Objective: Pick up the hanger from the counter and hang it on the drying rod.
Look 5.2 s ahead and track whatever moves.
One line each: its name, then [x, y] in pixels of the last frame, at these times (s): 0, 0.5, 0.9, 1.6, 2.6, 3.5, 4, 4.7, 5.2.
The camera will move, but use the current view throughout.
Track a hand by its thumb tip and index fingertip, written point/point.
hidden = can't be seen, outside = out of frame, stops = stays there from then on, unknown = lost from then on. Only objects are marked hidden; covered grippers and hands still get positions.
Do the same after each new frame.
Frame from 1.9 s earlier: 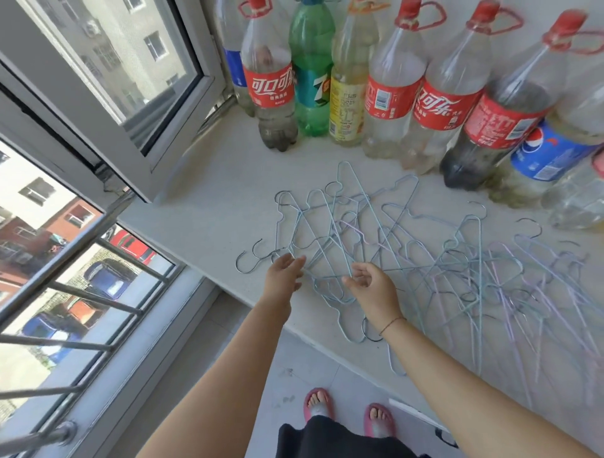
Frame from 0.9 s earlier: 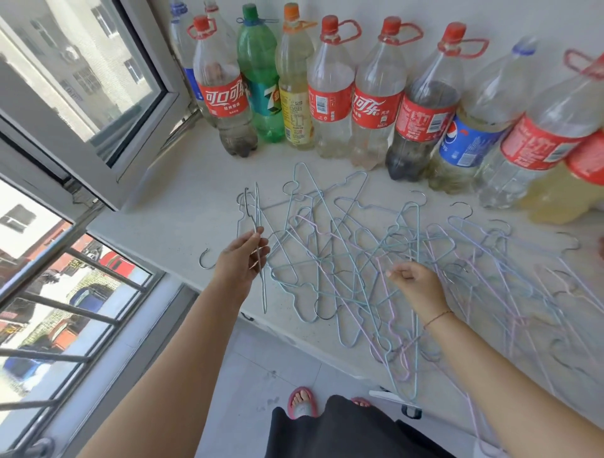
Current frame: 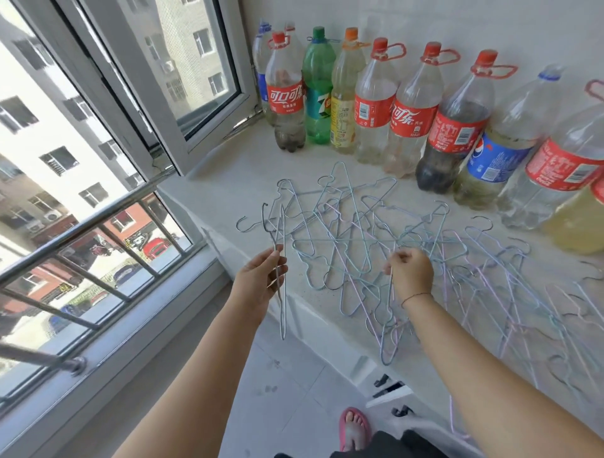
light blue wire hanger: [280, 264] [244, 323] [100, 438] hidden hidden hidden hidden hidden hidden
pale green wire hanger: [394, 288] [380, 306] [251, 380] hidden hidden hidden hidden hidden hidden
left hand: [279, 255]/[284, 248] [235, 310]/[245, 297] [66, 451]/[81, 418] unknown
right hand: [395, 255]/[390, 256] [367, 281]/[354, 266] [181, 385]/[150, 383] unknown

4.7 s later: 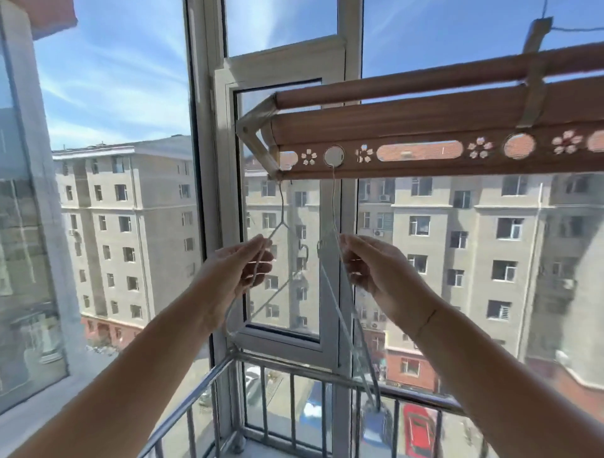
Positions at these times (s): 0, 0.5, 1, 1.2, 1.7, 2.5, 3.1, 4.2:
light blue wire hanger: [271, 269] [255, 261] hidden hidden hidden hidden hidden hidden
pale green wire hanger: [344, 288] [293, 293] hidden hidden hidden hidden hidden hidden
left hand: [261, 243]/[272, 251] [407, 403]/[402, 393] outside unknown
right hand: [343, 240]/[336, 245] [540, 419]/[554, 387] outside unknown

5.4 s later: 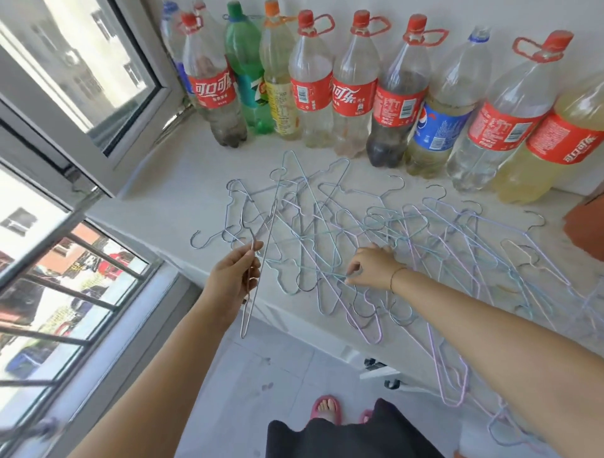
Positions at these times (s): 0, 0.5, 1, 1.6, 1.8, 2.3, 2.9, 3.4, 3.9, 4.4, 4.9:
pale pink wire hanger: [260, 255] [258, 292] [197, 368] outside hidden hidden hidden hidden hidden hidden hidden
blue-gray wire hanger: [354, 269] [357, 252] [330, 268] outside hidden hidden hidden hidden hidden hidden hidden
left hand: [253, 253]/[264, 245] [251, 285]/[262, 274] [182, 355]/[192, 339] outside unknown
right hand: [344, 279]/[347, 274] [347, 249]/[355, 255] [285, 241]/[277, 252] outside unknown

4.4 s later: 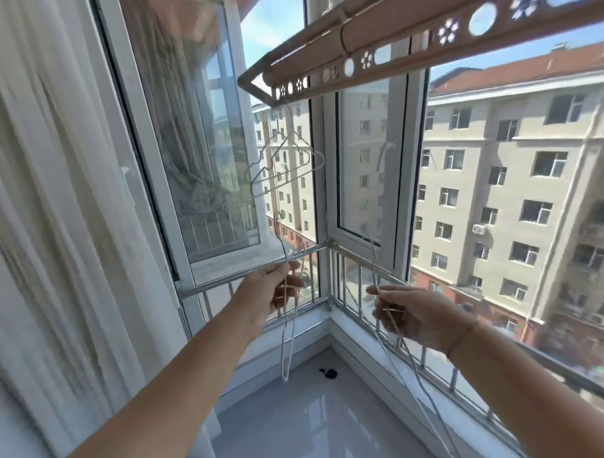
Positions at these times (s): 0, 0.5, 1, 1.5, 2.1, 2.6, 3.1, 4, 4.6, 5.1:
pale pink wire hanger: [288, 302] [314, 182] [334, 157] [327, 165] stops
blue-gray wire hanger: [401, 349] [352, 200] [359, 177] [356, 179] [363, 182] stops
left hand: [287, 266]/[300, 266] [313, 156]/[325, 157] [325, 124]/[336, 125] [320, 130]/[331, 132] [318, 198]/[324, 201] [504, 358]/[514, 360] unknown
right hand: [379, 296]/[364, 293] [344, 158]/[339, 154] [348, 129]/[344, 125] [349, 133]/[345, 131] [388, 173]/[390, 173] outside unknown

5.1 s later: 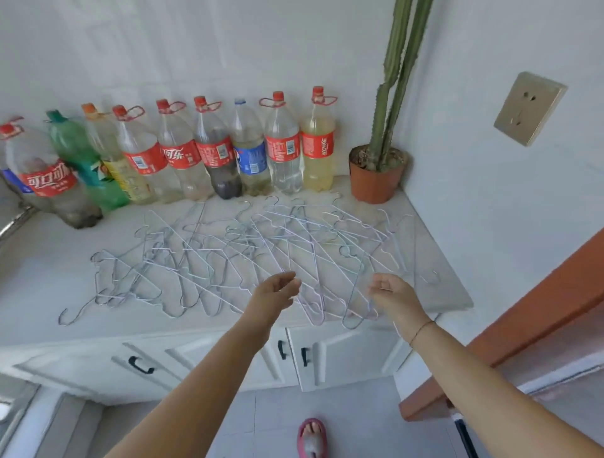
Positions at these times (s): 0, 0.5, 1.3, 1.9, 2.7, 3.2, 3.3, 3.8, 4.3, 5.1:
pink wire hanger: [293, 264] [293, 264] [295, 257] [307, 249] [155, 400] hidden hidden hidden hidden hidden
lavender wire hanger: [382, 260] [382, 260] [377, 263] [373, 247] [241, 341] hidden hidden hidden hidden hidden
left hand: [299, 283]/[297, 276] [318, 243]/[315, 245] [312, 234]/[316, 233] [294, 212]/[294, 208] [134, 398]/[84, 363] unknown
right hand: [368, 290]/[370, 278] [370, 267]/[373, 262] [394, 271]/[395, 271] [360, 225]/[356, 218] [202, 324]/[179, 315] unknown

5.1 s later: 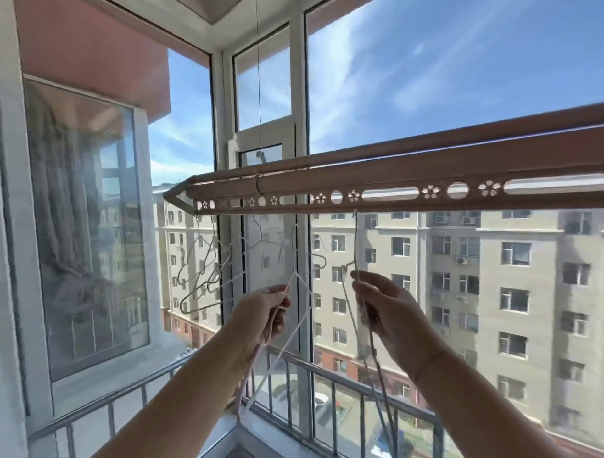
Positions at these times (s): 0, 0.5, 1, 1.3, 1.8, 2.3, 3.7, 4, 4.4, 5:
pink wire hanger: [283, 326] [291, 289] [295, 287] [302, 277] [302, 277] hidden hidden hidden hidden hidden
lavender wire hanger: [366, 330] [346, 285] [339, 289] [337, 290] [337, 290] hidden hidden hidden hidden hidden
left hand: [282, 300]/[293, 295] [288, 262]/[297, 254] [282, 267]/[293, 269] [282, 321]/[285, 320] [435, 454]/[449, 435] unknown
right hand: [351, 285]/[347, 274] [338, 254]/[335, 245] [337, 259]/[333, 256] [378, 316]/[377, 310] outside unknown

